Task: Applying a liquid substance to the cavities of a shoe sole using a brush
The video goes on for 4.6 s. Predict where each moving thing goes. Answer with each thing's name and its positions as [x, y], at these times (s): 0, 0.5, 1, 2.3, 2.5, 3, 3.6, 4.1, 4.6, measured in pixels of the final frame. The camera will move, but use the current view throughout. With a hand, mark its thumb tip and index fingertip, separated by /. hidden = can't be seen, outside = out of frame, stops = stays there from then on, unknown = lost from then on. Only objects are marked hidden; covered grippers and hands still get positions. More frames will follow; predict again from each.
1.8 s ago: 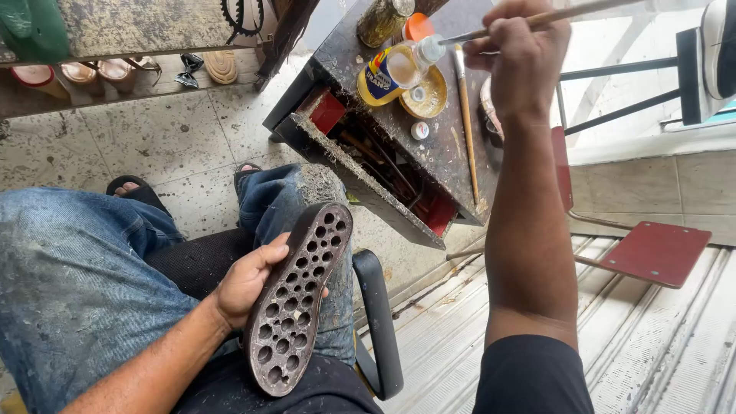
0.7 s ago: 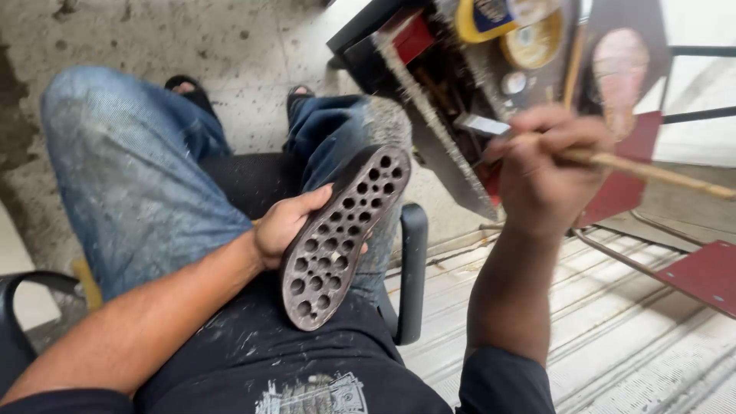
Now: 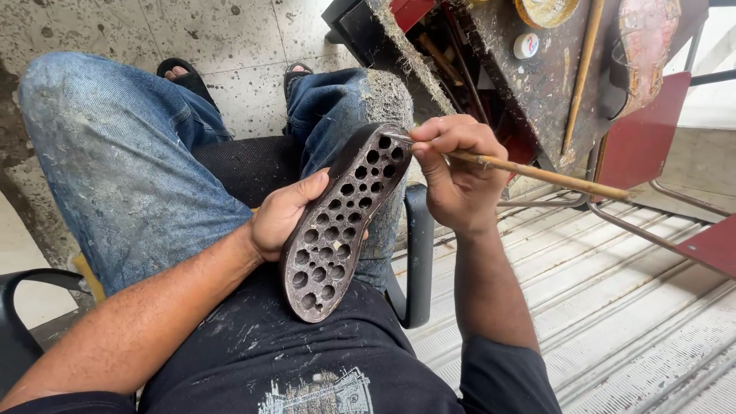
long wooden-handled brush: [509, 166] [517, 159] [512, 157] [507, 173] [518, 165] [526, 163] [540, 158] [490, 175] [535, 170]
right hand: [410, 142]/[435, 154] [427, 132]/[452, 143] [418, 132]/[443, 146] [409, 148]/[422, 166] [420, 138]/[439, 155] [429, 138]/[445, 158] [446, 132]/[468, 148] [393, 157]/[415, 177] [431, 143]/[451, 163]

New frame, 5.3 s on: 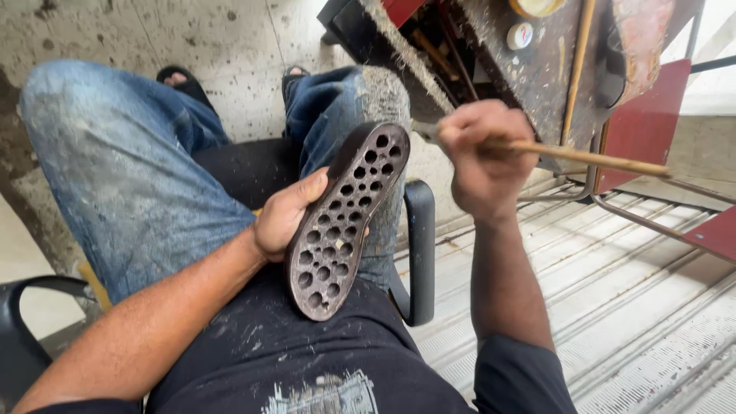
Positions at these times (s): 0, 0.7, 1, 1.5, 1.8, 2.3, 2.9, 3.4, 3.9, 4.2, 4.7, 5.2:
dark brown shoe sole with round cavities: [345, 220] [349, 226] [350, 202] [348, 196] [357, 182] [361, 190] [363, 194] stops
long wooden-handled brush: [541, 151] outside outside outside outside [510, 182] [525, 140] [494, 184] [527, 143] [477, 202] [511, 186] [540, 153]
left hand: [326, 183]/[359, 177] [327, 203]/[370, 180] [322, 156]/[365, 162] [304, 154]/[375, 173] [311, 144]/[383, 171] [318, 163]/[378, 184] [325, 171]/[376, 191] [328, 178]/[374, 189] [328, 177]/[376, 195] [332, 184]/[372, 193] [331, 192]/[364, 196] [330, 181]/[368, 190]
right hand: [437, 129]/[461, 150] outside outside outside outside [427, 164]/[454, 168] [452, 116]/[469, 128] [405, 164]/[419, 179] [444, 119]/[463, 130] [388, 179]/[394, 198] [435, 159]/[447, 172] [466, 127]/[483, 140]

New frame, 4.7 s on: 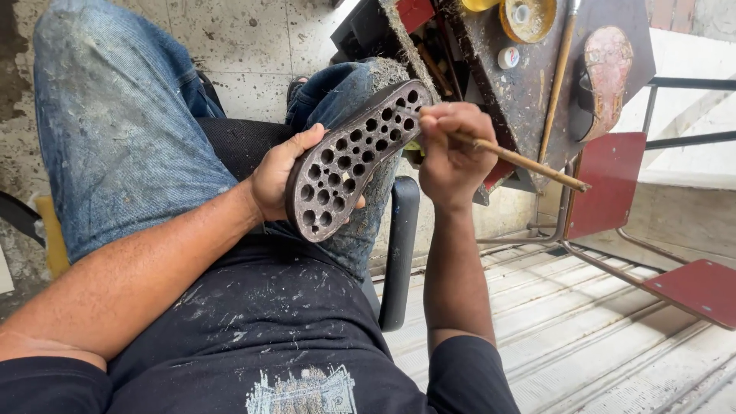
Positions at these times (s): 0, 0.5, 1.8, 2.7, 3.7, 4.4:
dark brown shoe sole with round cavities: [355, 158] [357, 155] [358, 136] [358, 133] [366, 127] [364, 127]
long wooden-handled brush: [492, 148] [519, 126] outside outside [496, 123] [487, 136]
left hand: [325, 140]/[356, 152] [325, 132]/[360, 151] [323, 93]/[373, 131] stops
right hand: [427, 118]/[436, 132] [456, 98]/[470, 111] outside outside [423, 86]/[441, 107] [424, 92]/[444, 111]

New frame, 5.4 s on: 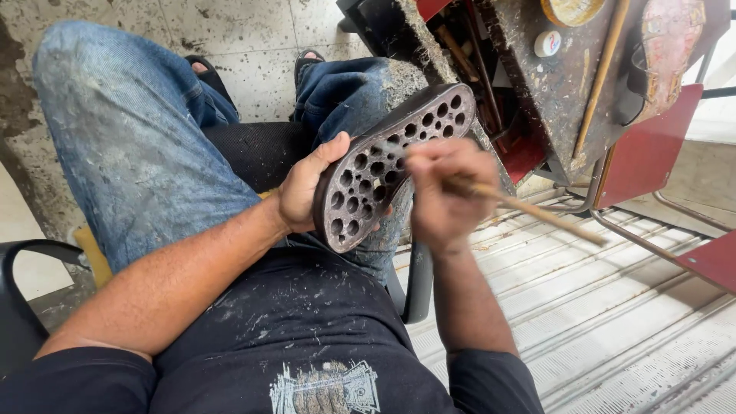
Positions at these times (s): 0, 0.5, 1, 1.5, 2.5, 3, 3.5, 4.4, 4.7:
dark brown shoe sole with round cavities: [389, 160] [391, 157] [388, 157] [391, 163] [387, 158] [396, 139] [397, 139] [401, 136] [407, 132]
long wooden-handled brush: [492, 195] [462, 219] [468, 217] [578, 140] [705, 164] outside outside [470, 180] [487, 181]
left hand: [349, 147]/[388, 152] [349, 140]/[386, 150] [346, 141]/[389, 159] [348, 140]/[393, 159] [341, 113]/[400, 154] [349, 88]/[408, 129] [350, 91]/[409, 141] [347, 99]/[404, 142] [353, 103]/[396, 144]
right hand: [411, 153]/[436, 176] [379, 173]/[407, 191] [387, 173]/[411, 192] [505, 98]/[523, 120] [616, 88]/[647, 127] outside outside [393, 149]/[417, 161] [397, 132]/[416, 152]

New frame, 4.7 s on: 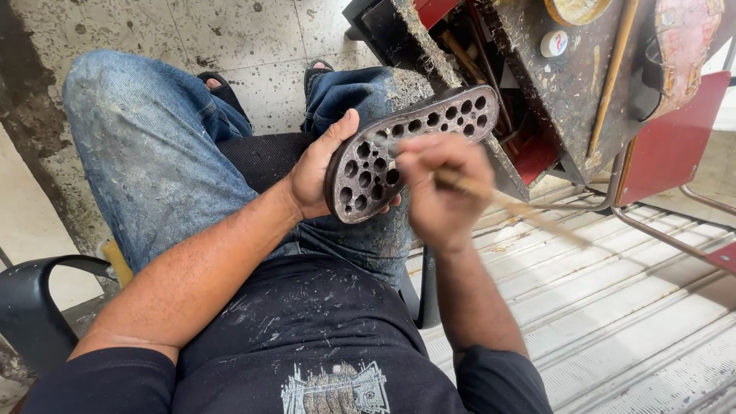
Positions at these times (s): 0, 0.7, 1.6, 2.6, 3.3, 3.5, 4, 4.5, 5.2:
dark brown shoe sole with round cavities: [406, 146] [400, 150] [404, 154] [406, 150] [404, 152] [404, 152] [396, 156] [378, 155] [378, 147]
long wooden-handled brush: [485, 193] [494, 192] [491, 182] [476, 188] [481, 186] [470, 203] [488, 172] outside outside
left hand: [352, 122]/[397, 158] [347, 119]/[400, 155] [350, 126]/[399, 158] [354, 133]/[398, 155] [350, 138]/[396, 155] [348, 136]/[397, 159] [345, 134]/[392, 149] [277, 173]/[349, 104] [347, 217]/[331, 102]
right hand: [395, 149]/[415, 167] [422, 140]/[442, 167] [401, 157]/[426, 180] [389, 175]/[422, 186] [404, 152]/[425, 176] [401, 152]/[420, 180] [405, 154]/[418, 150] outside outside

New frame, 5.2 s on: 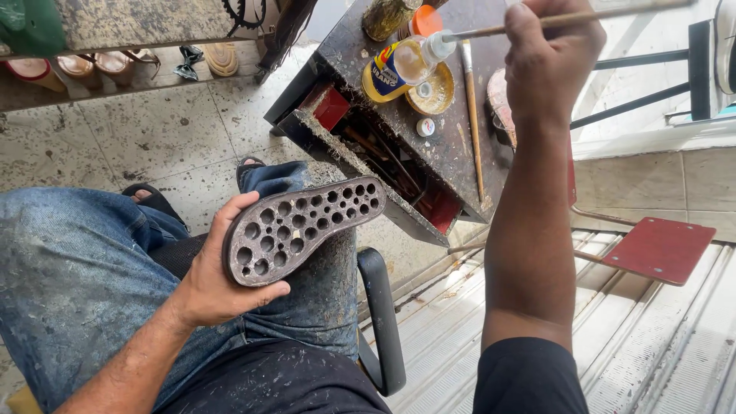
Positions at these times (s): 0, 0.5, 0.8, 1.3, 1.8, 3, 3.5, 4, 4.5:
dark brown shoe sole with round cavities: [302, 224] [312, 217] [310, 218] [310, 219] [310, 217] [316, 227] [317, 219] [318, 216] [318, 212]
long wooden-handled brush: [569, 20] [399, 218] [358, 234] [374, 231] [351, 268] [389, 246] [582, 52] [505, 19] [562, 79]
left hand: [285, 291]/[255, 195] [287, 278]/[260, 190] [286, 277]/[256, 190] [284, 277]/[259, 192] [284, 278]/[257, 194] [286, 279]/[264, 193] [288, 277]/[273, 188] [288, 274]/[274, 186] [285, 265]/[268, 179]
right hand: [513, 4]/[513, 21] [369, 233]/[374, 219] [302, 232]/[319, 230] [309, 210]/[328, 223] [280, 251]/[305, 259] [322, 248]/[348, 249] [526, 49]/[508, 41] [460, 26]/[442, 12] [538, 51]/[520, 38]

